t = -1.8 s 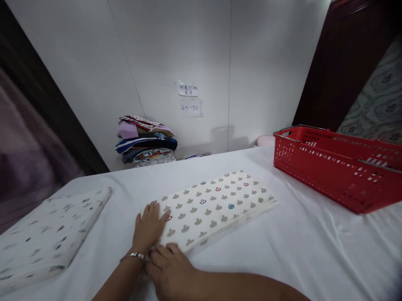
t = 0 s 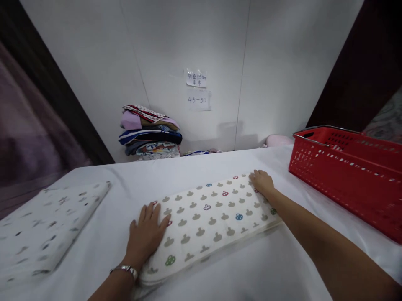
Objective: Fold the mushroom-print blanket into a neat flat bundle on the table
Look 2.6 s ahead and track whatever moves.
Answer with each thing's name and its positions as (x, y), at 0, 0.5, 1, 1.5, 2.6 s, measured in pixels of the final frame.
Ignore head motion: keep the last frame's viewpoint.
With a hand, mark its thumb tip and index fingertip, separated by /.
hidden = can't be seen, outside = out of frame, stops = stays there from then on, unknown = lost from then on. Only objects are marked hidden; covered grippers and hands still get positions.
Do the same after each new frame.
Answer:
left hand: (166, 218)/(159, 205) (167, 218)/(160, 206) (168, 219)/(160, 206) (170, 218)/(162, 206) (191, 273)/(191, 245)
right hand: (250, 176)/(252, 173) (233, 184)/(236, 175) (207, 200)/(206, 187) (216, 201)/(215, 189) (238, 248)/(232, 225)

